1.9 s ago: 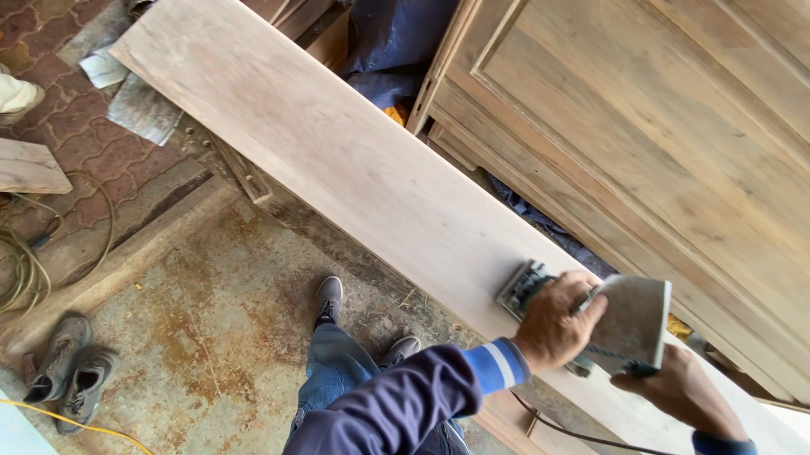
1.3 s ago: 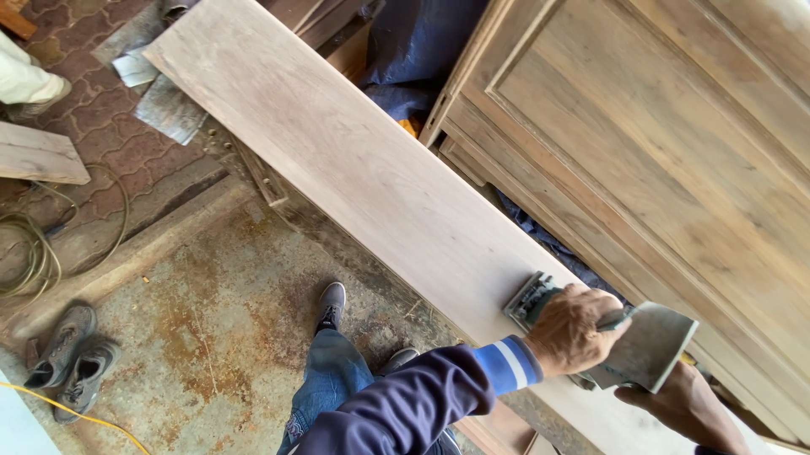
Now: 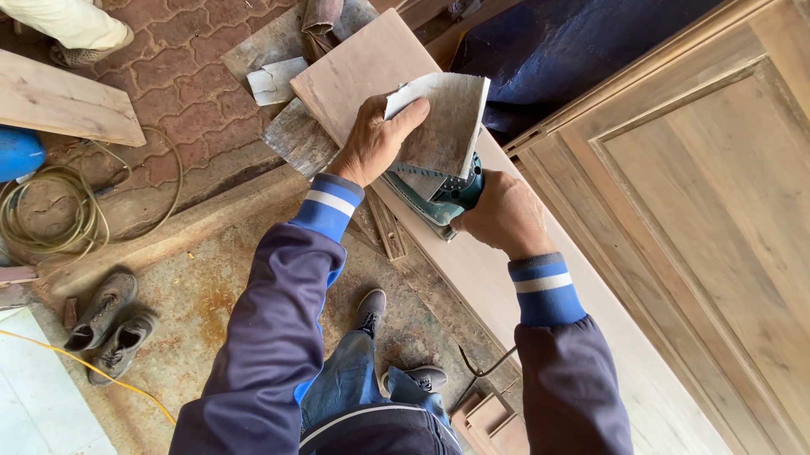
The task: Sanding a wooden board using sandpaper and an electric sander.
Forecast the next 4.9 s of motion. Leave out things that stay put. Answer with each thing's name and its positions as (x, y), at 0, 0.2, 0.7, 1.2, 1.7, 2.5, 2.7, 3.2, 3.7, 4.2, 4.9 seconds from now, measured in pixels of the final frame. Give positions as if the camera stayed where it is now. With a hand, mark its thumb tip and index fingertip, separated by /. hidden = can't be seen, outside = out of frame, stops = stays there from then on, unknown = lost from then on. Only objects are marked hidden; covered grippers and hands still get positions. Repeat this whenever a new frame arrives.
teal electric sander: (430, 187) (447, 203) (552, 340) outside (645, 434) (410, 174) (360, 126) (326, 102) (462, 271) (586, 429) (507, 330)
folded sandpaper sheet: (443, 124) (458, 148) (613, 333) outside outside (425, 118) (368, 60) (328, 30) (491, 230) outside (535, 304)
left hand: (424, 104)/(433, 111) (439, 124)/(448, 129) (588, 310)/(579, 313) outside (709, 435)/(684, 434) (400, 91)/(414, 103) (342, 36)/(361, 56) (304, 5)/(323, 9) (468, 204)/(466, 213) (634, 424)/(616, 424) (517, 282)/(516, 283)
right hand: (457, 223)/(468, 200) (465, 240)/(478, 218) (577, 392)/(588, 378) outside outside (435, 212)/(448, 193) (388, 167)/(401, 145) (356, 148)/(373, 126) (484, 314)/(502, 294) outside (522, 373)/(539, 359)

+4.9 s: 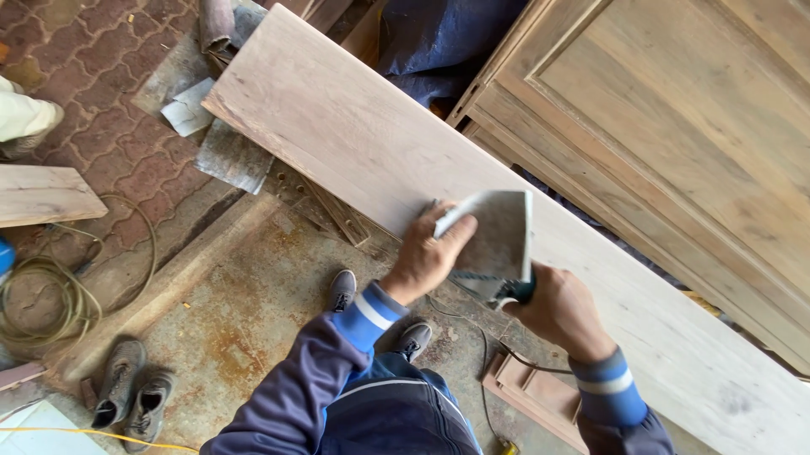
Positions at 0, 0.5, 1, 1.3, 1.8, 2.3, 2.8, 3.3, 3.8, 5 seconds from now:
teal electric sander: (478, 268) (470, 277) (611, 352) (568, 322) (364, 212) (196, 96) (285, 134) (527, 261) (601, 273) (256, 20)
folded sandpaper sheet: (491, 235) (482, 243) (682, 354) (621, 310) (359, 164) (161, 31) (265, 64) (569, 219) (660, 241) outside
left hand: (466, 219)/(471, 222) (456, 227)/(462, 233) (652, 335)/(634, 340) (590, 289)/(582, 293) (327, 153)/(347, 160) (126, 16)/(152, 9) (232, 51)/(261, 56) (544, 202)/(538, 208) (629, 221)/(614, 240) outside
right hand: (506, 304)/(519, 287) (500, 314)/(511, 293) (639, 404)/(651, 383) (599, 369)/(611, 354) (399, 244)/(411, 219) (248, 129)/(259, 108) (318, 169)/(336, 142) (561, 317)/(581, 308) (628, 310)/(639, 286) (298, 53)/(311, 33)

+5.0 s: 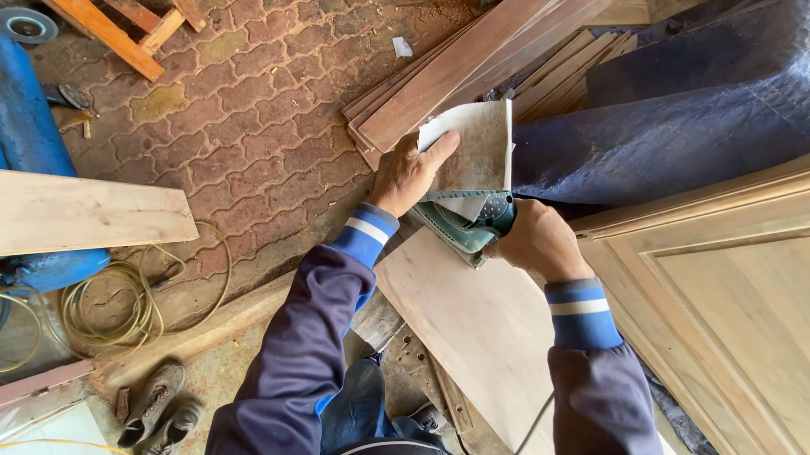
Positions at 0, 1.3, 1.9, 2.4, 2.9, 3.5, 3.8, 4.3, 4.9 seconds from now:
teal electric sander: (462, 215) (522, 338) (481, 313) (600, 451) (507, 332) (472, 317) (557, 401) outside (541, 376)
folded sandpaper sheet: (471, 148) (552, 301) (497, 262) outside (527, 286) (480, 259) (602, 379) outside (583, 347)
left hand: (456, 136)/(450, 137) (530, 284)/(530, 276) (476, 252)/(483, 250) (646, 442)/(631, 435) (503, 277)/(504, 282) (455, 255)/(463, 254) (573, 361)/(568, 356) outside (555, 332)/(556, 327)
right hand: (488, 253)/(503, 229) (544, 380)/(559, 361) (507, 353)/(517, 329) outside (531, 369)/(545, 347) (497, 352)/(512, 331) (580, 448)/(598, 431) outside (573, 419)/(584, 396)

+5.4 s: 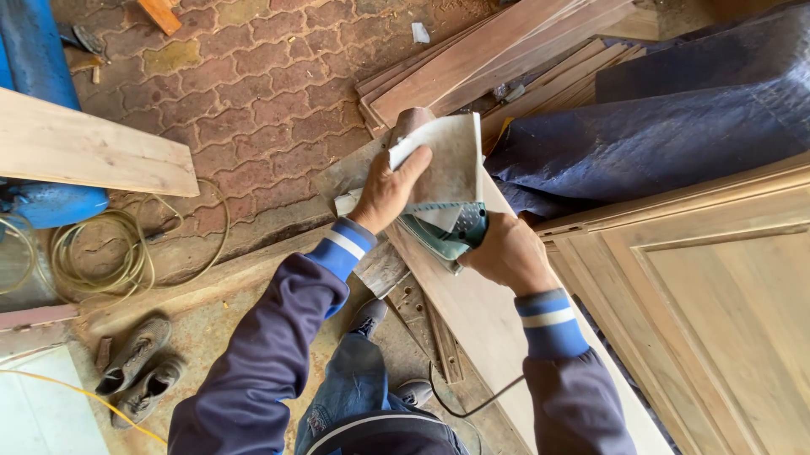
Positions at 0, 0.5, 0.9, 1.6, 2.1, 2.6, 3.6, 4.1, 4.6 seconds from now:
teal electric sander: (439, 220) (425, 234) (401, 245) (513, 188) (476, 200) (419, 254) (618, 409) (554, 303) (484, 203)
folded sandpaper sheet: (443, 159) (431, 175) (405, 187) (548, 123) (503, 141) (426, 202) (691, 414) (599, 274) (501, 143)
left hand: (426, 150)/(435, 158) (415, 166)/(422, 166) (386, 176)/(397, 179) (529, 105)/(533, 114) (480, 126)/(485, 144) (411, 192)/(414, 208) (671, 385)/(654, 380) (582, 251)/(578, 258) (484, 131)/(475, 156)
right hand: (462, 258)/(475, 237) (449, 271)/(461, 246) (425, 277)/(439, 250) (527, 231)/(538, 217) (495, 243)/(506, 230) (441, 289)/(459, 267) outside (562, 356)/(576, 345) (497, 248)/(514, 228)

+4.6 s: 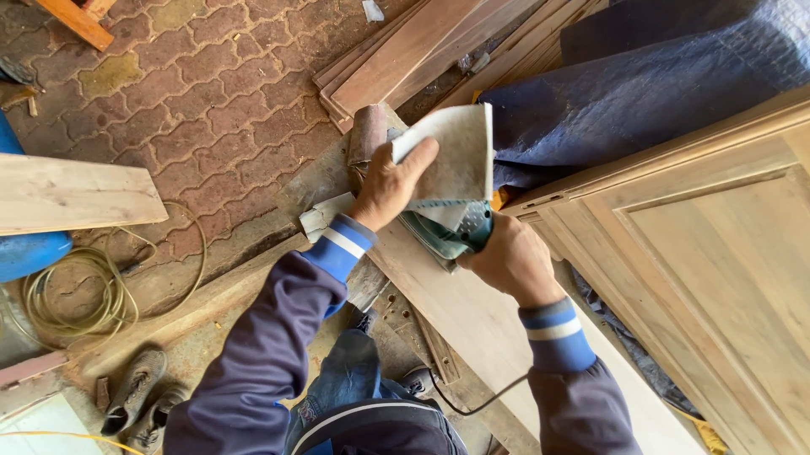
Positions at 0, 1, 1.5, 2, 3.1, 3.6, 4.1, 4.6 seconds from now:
teal electric sander: (443, 217) outside outside outside (365, 266) (410, 318) (381, 250) (511, 363)
folded sandpaper sheet: (451, 154) outside outside outside (355, 198) (418, 281) (380, 179) (553, 343)
left hand: (429, 146)/(428, 169) (714, 441)/(696, 444) outside outside (324, 200)/(352, 185) (385, 269)/(405, 263) (350, 178)/(367, 175) (526, 320)/(521, 321)
right hand: (463, 261)/(479, 237) outside unknown

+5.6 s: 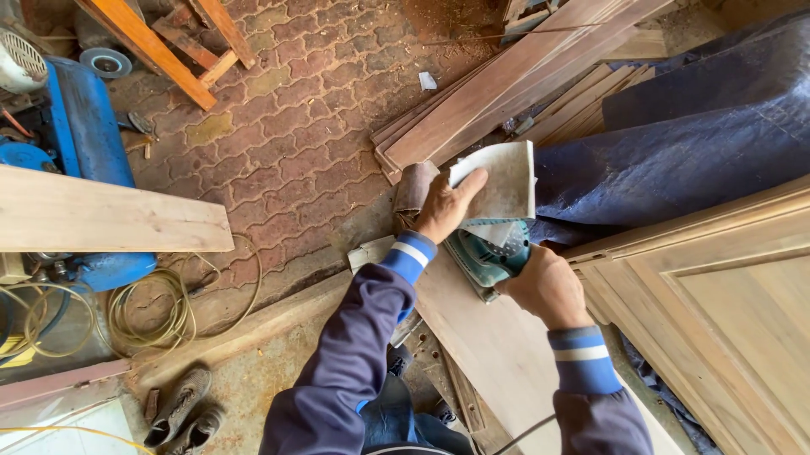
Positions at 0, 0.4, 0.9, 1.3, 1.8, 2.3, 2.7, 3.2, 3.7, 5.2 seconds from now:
teal electric sander: (486, 248) (573, 353) (586, 379) (491, 272) (510, 293) outside outside outside (556, 368) outside
folded sandpaper sheet: (496, 182) (617, 311) (632, 352) (505, 210) (532, 233) outside outside outside (575, 309) outside
left hand: (481, 174)/(483, 177) (598, 292)/(592, 292) (605, 332)/(602, 335) (484, 205)/(488, 221) (512, 223)/(513, 226) outside outside outside (560, 304)/(557, 298) outside
right hand: (499, 286)/(518, 266) (588, 402)/(606, 385) (601, 433)/(622, 418) (508, 310)/(528, 294) (525, 334)/(544, 313) outside outside outside (577, 405)/(586, 385) unknown

